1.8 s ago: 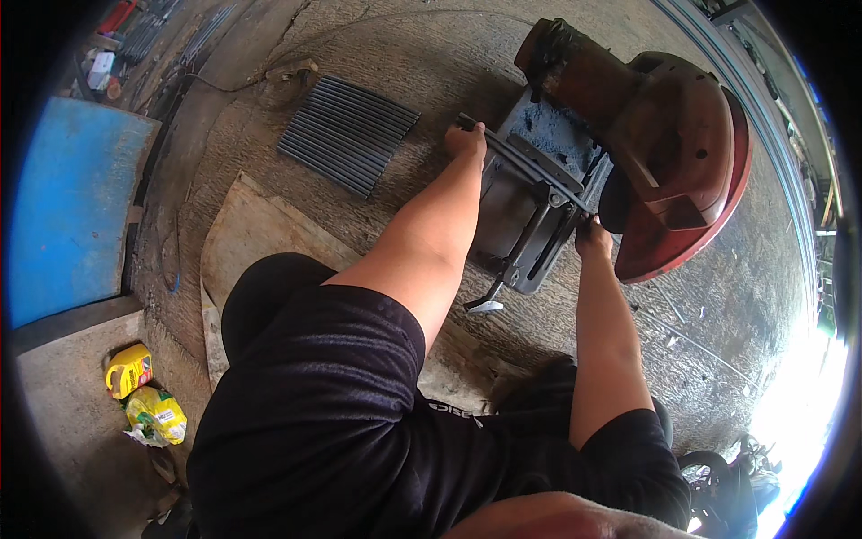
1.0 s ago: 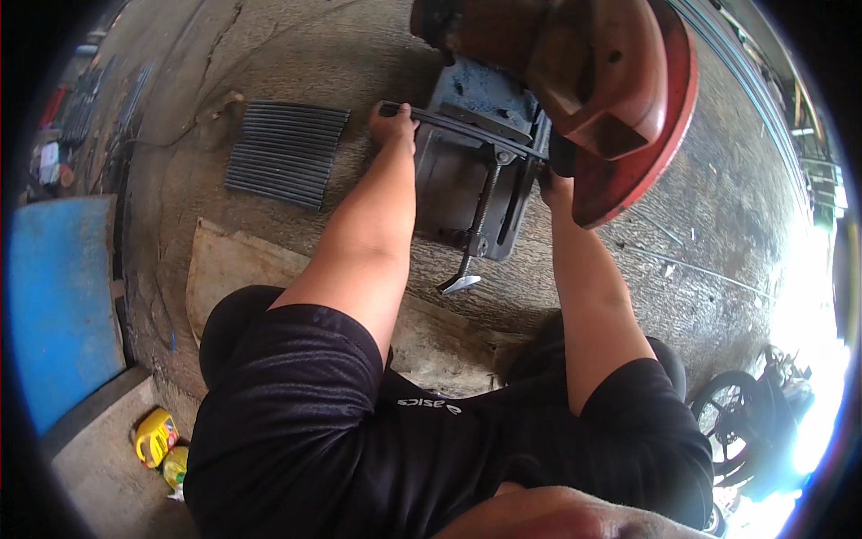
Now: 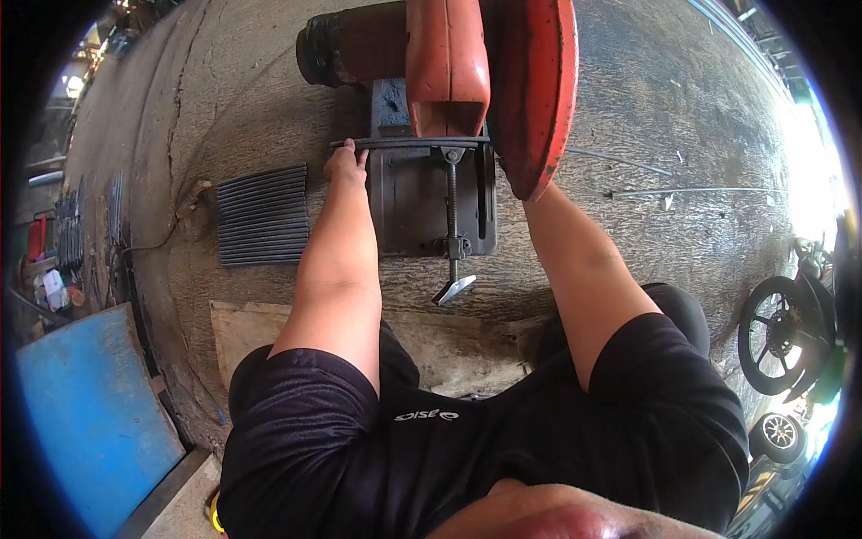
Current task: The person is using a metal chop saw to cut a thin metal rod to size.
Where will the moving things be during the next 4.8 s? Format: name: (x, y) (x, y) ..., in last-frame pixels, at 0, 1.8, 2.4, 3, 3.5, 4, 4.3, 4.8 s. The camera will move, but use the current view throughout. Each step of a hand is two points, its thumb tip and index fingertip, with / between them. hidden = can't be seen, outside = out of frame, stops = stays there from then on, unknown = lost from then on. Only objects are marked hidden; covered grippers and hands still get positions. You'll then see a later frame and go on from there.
red metal chop saw: (455, 88) (454, 82) (451, 155) (447, 156) (449, 155) stops
right hand: (500, 125)/(497, 126) (528, 89)/(582, 30) (496, 223)/(522, 214) (494, 225)/(522, 218) (496, 223)/(528, 211) stops

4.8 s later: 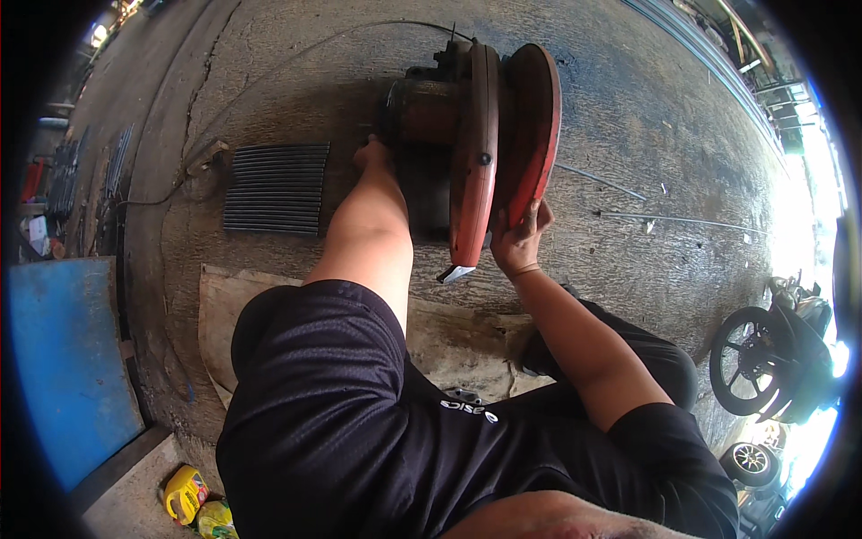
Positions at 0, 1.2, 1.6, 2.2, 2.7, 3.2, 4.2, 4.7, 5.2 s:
red metal chop saw: (480, 140) (470, 144) (471, 148) (471, 148) (471, 148) (471, 148) (471, 130) (485, 97) (485, 103)
short dark metal rod: hidden (384, 219) (362, 245) (329, 248) (318, 255) stops
vise screw with silver handle: (457, 272) (457, 272) (457, 272) (457, 272) (457, 272) (457, 272) (459, 278) (461, 273) (457, 253)
left hand: (372, 133)/(376, 138) (306, 215)/(316, 216) (304, 209)/(311, 209) (289, 217)/(294, 220) (304, 250)/(291, 256) (350, 249)/(351, 252) (446, 245)/(455, 252) (451, 243)/(460, 245) (462, 239)/(460, 236)
right hand: (505, 213)/(538, 199) (482, 246)/(513, 220) (422, 260)/(432, 241) (376, 257)/(374, 241) (349, 255)/(345, 250) (376, 267)/(372, 259) (508, 198)/(516, 208) (569, 155)/(558, 165) (492, 195)/(494, 205)

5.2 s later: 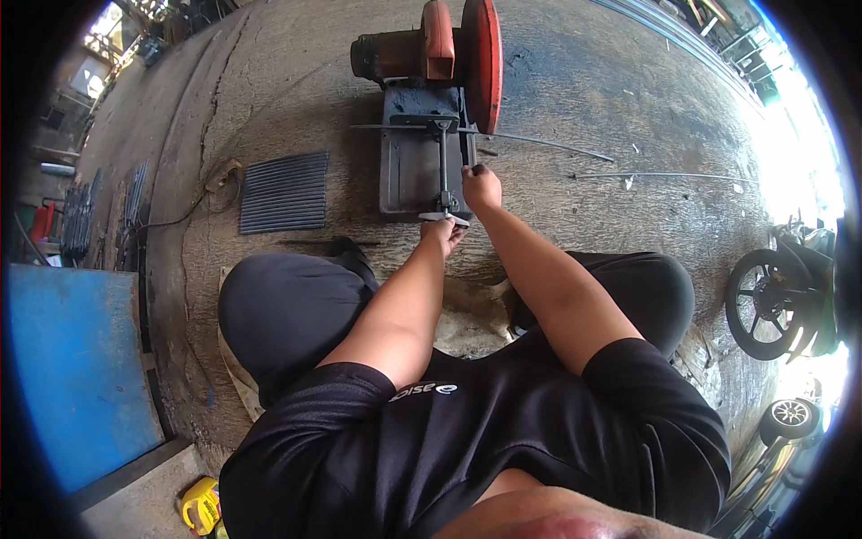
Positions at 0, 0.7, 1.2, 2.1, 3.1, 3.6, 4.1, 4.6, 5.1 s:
left hand: (452, 218)/(450, 216) (430, 231)/(448, 239) (438, 228)/(450, 228) (417, 220)/(431, 222) (436, 231)/(453, 241) (454, 222)/(444, 225) (456, 223)/(445, 227) (453, 215)/(437, 216) (427, 209)/(429, 219)
right hand: (465, 165)/(470, 175) (475, 149)/(477, 158) (505, 136)/(499, 136) (502, 137)/(498, 141) (487, 155)/(495, 146) (491, 138)/(491, 142) (490, 139)/(483, 141) (460, 227)/(464, 225) (443, 225)/(452, 228)

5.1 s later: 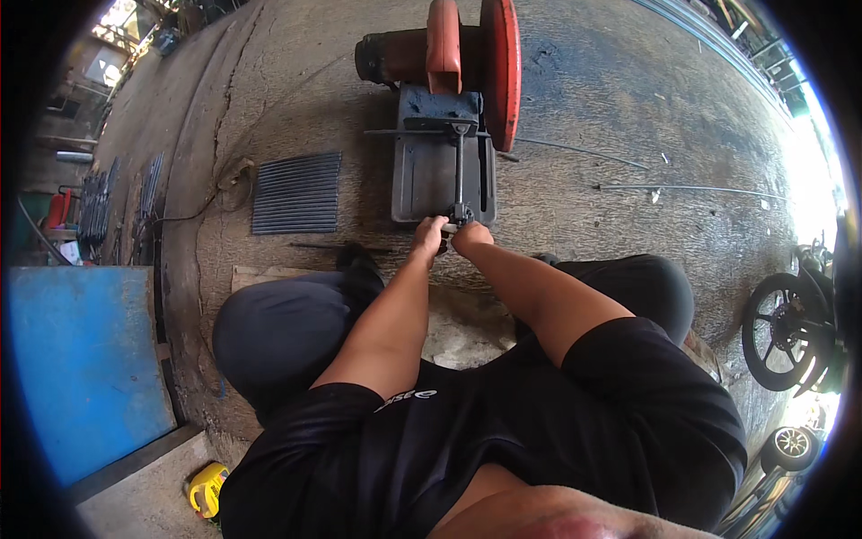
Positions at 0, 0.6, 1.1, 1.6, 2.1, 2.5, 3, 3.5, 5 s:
red metal chop saw: (447, 88) (447, 88) (447, 88) (447, 88) (447, 88) (447, 88) (455, 90) (457, 96) (447, 122)
left hand: (442, 217)/(444, 226) (454, 225)/(442, 222) (458, 230)/(440, 232) (457, 229)/(441, 233) (458, 225)/(446, 234) (463, 183)/(453, 188) (476, 25)/(462, 26) (466, 69)/(431, 45) (463, 170)/(439, 138)
right hand: (458, 233)/(467, 236) (448, 237)/(457, 239) (460, 236)/(471, 237) (459, 237)/(469, 239) (455, 230)/(469, 236) (462, 190)/(468, 188) (488, 37)/(495, 28) (491, 78)/(517, 35) (486, 143)/(515, 112)

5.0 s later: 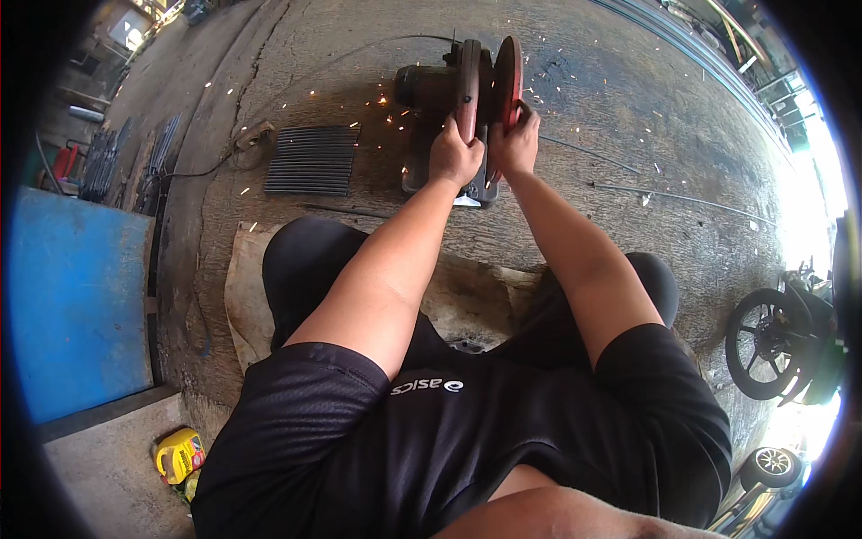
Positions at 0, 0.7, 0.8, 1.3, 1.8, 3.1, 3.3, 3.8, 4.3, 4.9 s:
right hand: (497, 121)/(524, 98) (500, 94)/(517, 90) (500, 95)/(518, 92) stops

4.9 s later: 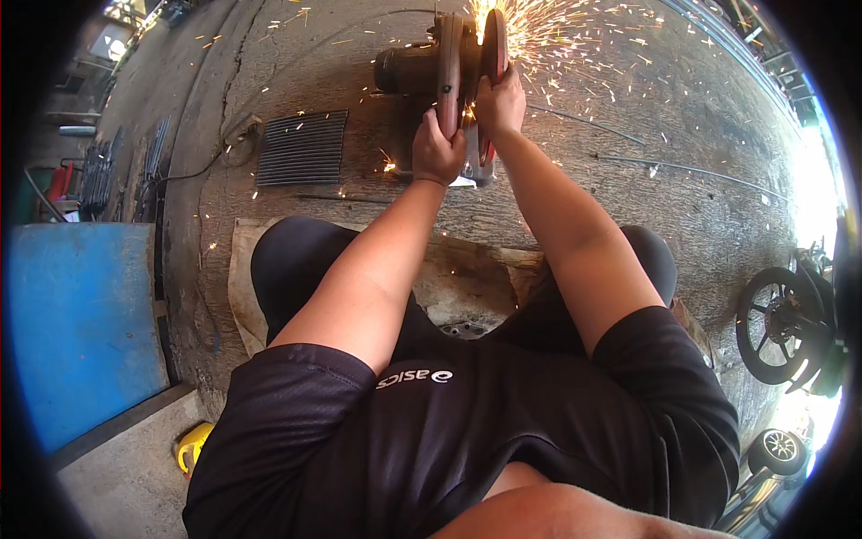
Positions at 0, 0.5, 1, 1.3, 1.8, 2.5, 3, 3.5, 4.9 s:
vise screw with silver handle: (462, 182) (462, 182) (462, 182) (462, 182) (462, 182) (462, 182) (462, 182) (462, 182) (468, 198)
left hand: (459, 131)/(436, 106) (460, 147)/(437, 120) (459, 146)/(437, 119) (459, 146)/(436, 120) (459, 145)/(438, 119) (458, 145)/(438, 119) (458, 144)/(438, 120) (459, 142)/(437, 117) (444, 176)/(438, 182)
right hand: (486, 76)/(507, 66) (483, 88)/(509, 75) (483, 88)/(509, 77) (483, 86)/(510, 75) (488, 84)/(512, 75) (486, 84)/(510, 75) (487, 84)/(509, 76) (487, 83)/(510, 75) (465, 206)/(459, 197)

